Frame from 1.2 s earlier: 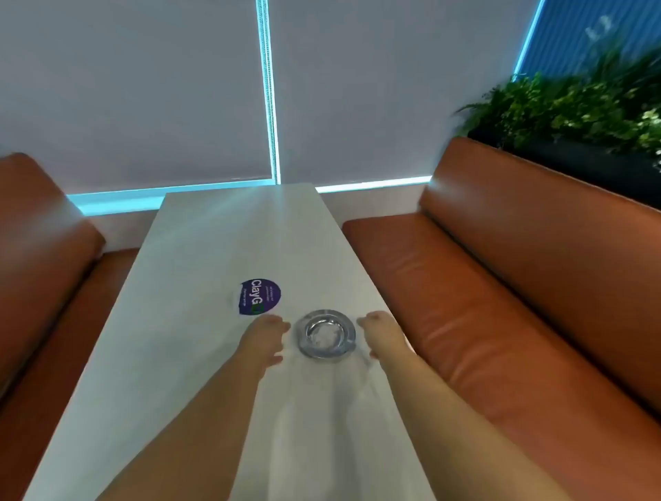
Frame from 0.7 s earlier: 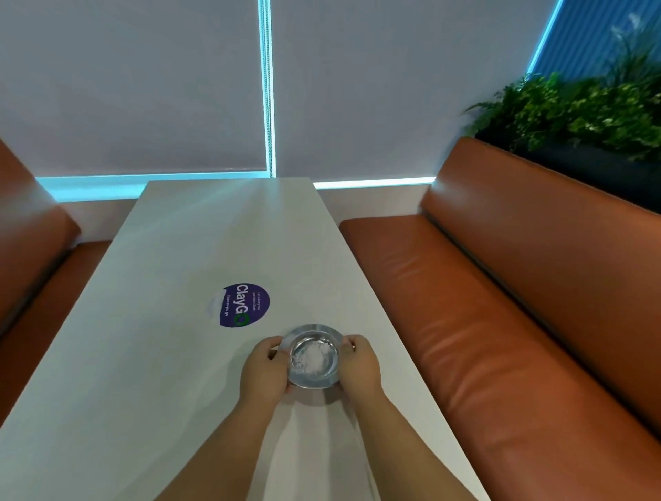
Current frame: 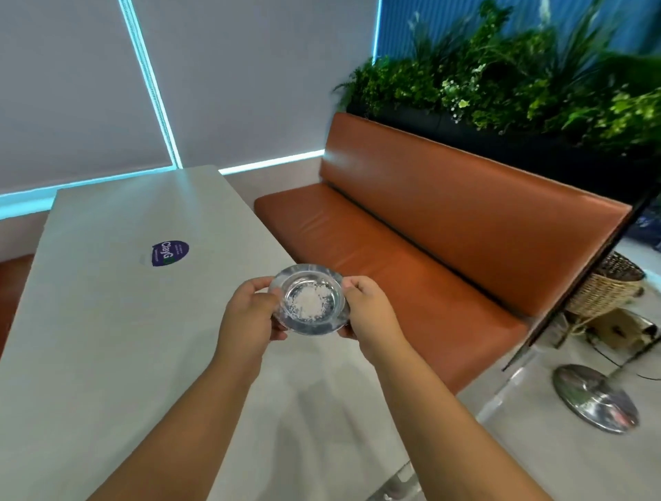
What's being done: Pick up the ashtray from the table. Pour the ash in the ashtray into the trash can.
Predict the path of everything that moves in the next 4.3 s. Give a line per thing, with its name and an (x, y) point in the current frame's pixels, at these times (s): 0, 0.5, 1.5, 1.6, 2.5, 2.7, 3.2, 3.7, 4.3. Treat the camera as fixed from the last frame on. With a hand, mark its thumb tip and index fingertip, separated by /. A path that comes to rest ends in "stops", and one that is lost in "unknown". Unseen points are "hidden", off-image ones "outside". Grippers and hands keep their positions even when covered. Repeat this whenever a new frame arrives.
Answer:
round metal ashtray: (309, 300) (510, 425) (423, 443) (422, 443) (413, 455) (415, 454) (421, 447) (417, 449) (418, 453)
white trash can swing lid: hidden outside (407, 457) (407, 456) (394, 431) stops
left hand: (277, 291)/(281, 281) (476, 419)/(478, 408) (394, 454)/(368, 417) (402, 463)/(372, 413) (376, 446)/(374, 415) stops
right hand: (345, 282)/(334, 284) (533, 398)/(523, 407) (441, 437)/(436, 440) (441, 436)/(436, 440) (416, 444)/(422, 448) (419, 441)/(427, 448) (422, 450)/(432, 458) (415, 462)/(419, 465) (420, 466)/(427, 473)

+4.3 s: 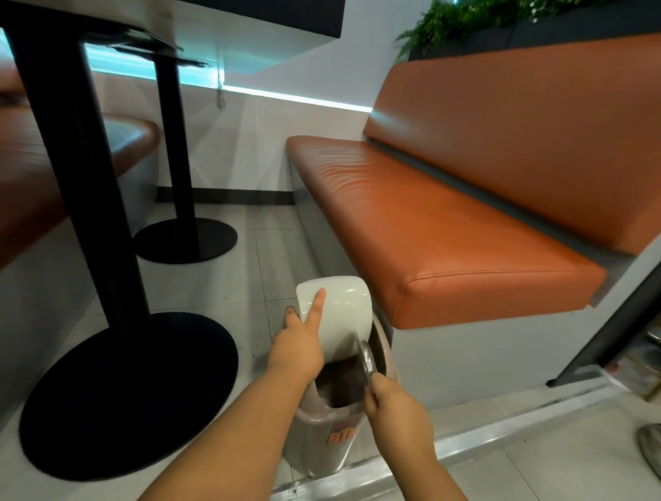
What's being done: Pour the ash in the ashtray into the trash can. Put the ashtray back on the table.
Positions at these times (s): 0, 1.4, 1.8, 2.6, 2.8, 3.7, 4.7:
round metal ashtray: (367, 362) (352, 384) (359, 373) (466, 204) (530, 49) outside (127, 14)
white trash can swing lid: (337, 316) (337, 318) (338, 321) (336, 284) hidden hidden hidden
left hand: (311, 348)/(318, 286) (311, 347)/(319, 287) (322, 341)/(319, 287) (438, 172)/(445, 180) (491, 14)/(505, 11) outside (96, 3)/(105, 10)
right hand: (365, 386)/(372, 399) (386, 420)/(383, 411) (384, 384)/(388, 394) (486, 218)/(484, 214) (556, 71)/(545, 76) outside (153, 19)/(153, 20)

